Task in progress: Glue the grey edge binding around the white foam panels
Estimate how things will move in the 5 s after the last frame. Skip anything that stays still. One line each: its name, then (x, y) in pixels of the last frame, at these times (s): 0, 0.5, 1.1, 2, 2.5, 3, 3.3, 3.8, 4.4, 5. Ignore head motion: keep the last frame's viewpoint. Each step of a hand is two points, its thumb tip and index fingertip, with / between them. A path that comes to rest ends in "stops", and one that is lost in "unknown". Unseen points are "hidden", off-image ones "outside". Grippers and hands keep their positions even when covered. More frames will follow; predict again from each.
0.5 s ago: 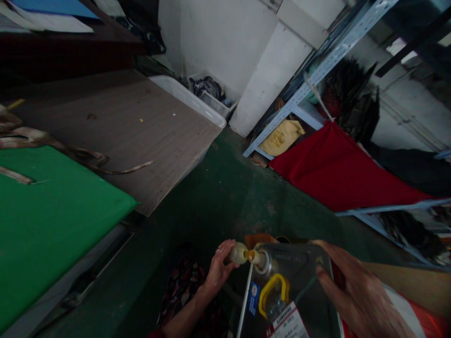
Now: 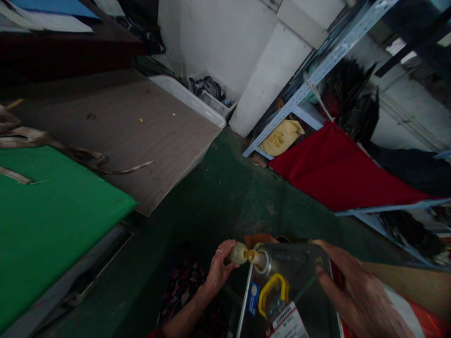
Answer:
right hand: (319, 263)/(313, 243) (320, 263)/(312, 243) (321, 262)/(313, 243) (320, 262)/(313, 243) (321, 263)/(313, 243) (320, 262)/(313, 242) (321, 263)/(314, 243) (318, 265)/(312, 243) (317, 266)/(311, 244) (328, 269)/(320, 244)

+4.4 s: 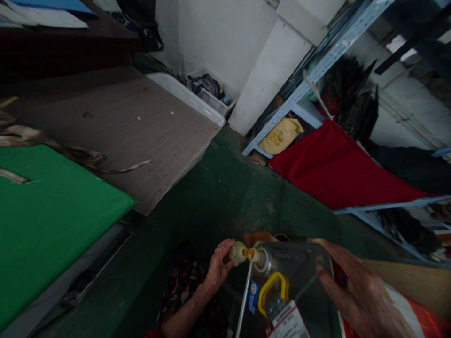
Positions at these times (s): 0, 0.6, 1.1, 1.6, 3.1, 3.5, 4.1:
large metal glue can: (291, 290) (296, 291) (297, 290) (299, 290) hidden (335, 310) (307, 304)
translucent plastic squeeze bottle: (237, 253) (239, 254) (240, 253) (241, 254) (252, 259) (252, 259) (243, 258)
left hand: (237, 262)/(236, 243) (241, 265)/(238, 244) (243, 265)/(239, 244) (244, 266)/(240, 244) (255, 274)/(250, 248) (253, 272)/(249, 248) (245, 271)/(241, 249)
right hand: (317, 264)/(311, 242) (328, 267)/(320, 242) (328, 267)/(321, 242) (334, 265)/(326, 245) unknown

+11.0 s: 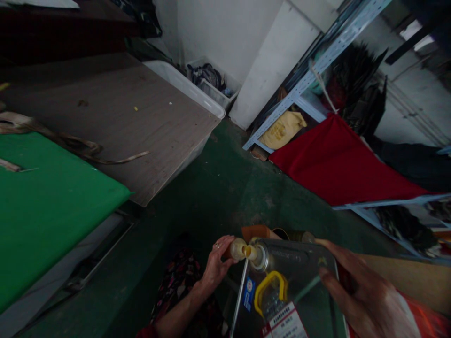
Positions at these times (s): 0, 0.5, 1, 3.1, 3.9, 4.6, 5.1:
large metal glue can: (290, 289) (290, 289) (290, 288) (317, 305) (320, 302) (344, 310) (357, 318)
translucent plastic squeeze bottle: (237, 249) (237, 249) (237, 249) (242, 255) (242, 254) (250, 256) (251, 259)
left hand: (239, 261)/(234, 240) (239, 261)/(234, 240) (239, 260)/(235, 240) (243, 267)/(239, 244) (243, 265)/(241, 243) (249, 266)/(250, 246) (244, 266)/(253, 249)
right hand: (323, 268)/(317, 242) (323, 267)/(318, 241) (321, 270)/(316, 242) (355, 282)/(343, 253) (358, 281)/(346, 253) (388, 289)/(368, 259) (404, 294)/(379, 259)

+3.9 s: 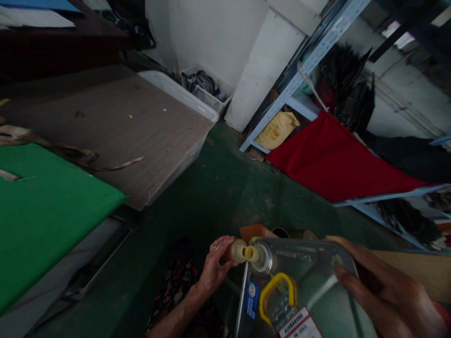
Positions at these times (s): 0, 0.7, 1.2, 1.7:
large metal glue can: (304, 289) (328, 295) (339, 302) (371, 316)
translucent plastic squeeze bottle: (236, 252) (243, 253) (243, 255) (253, 266)
left hand: (238, 262)/(235, 241) (243, 262)/(243, 242) (238, 263)/(245, 245) (246, 272)/(255, 252)
right hand: (338, 265)/(329, 241) (366, 271)/(351, 246) (379, 274)/(359, 245) (411, 283)/(379, 248)

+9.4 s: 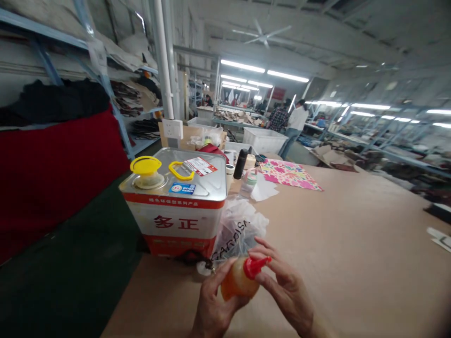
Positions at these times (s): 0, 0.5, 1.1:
translucent plastic squeeze bottle: (239, 281) outside outside
red nozzle cap: (254, 267) (302, 324) outside
left hand: (240, 295)/(237, 261) outside/(279, 309) outside
right hand: (255, 275)/(250, 259) (296, 335)/(298, 320) outside

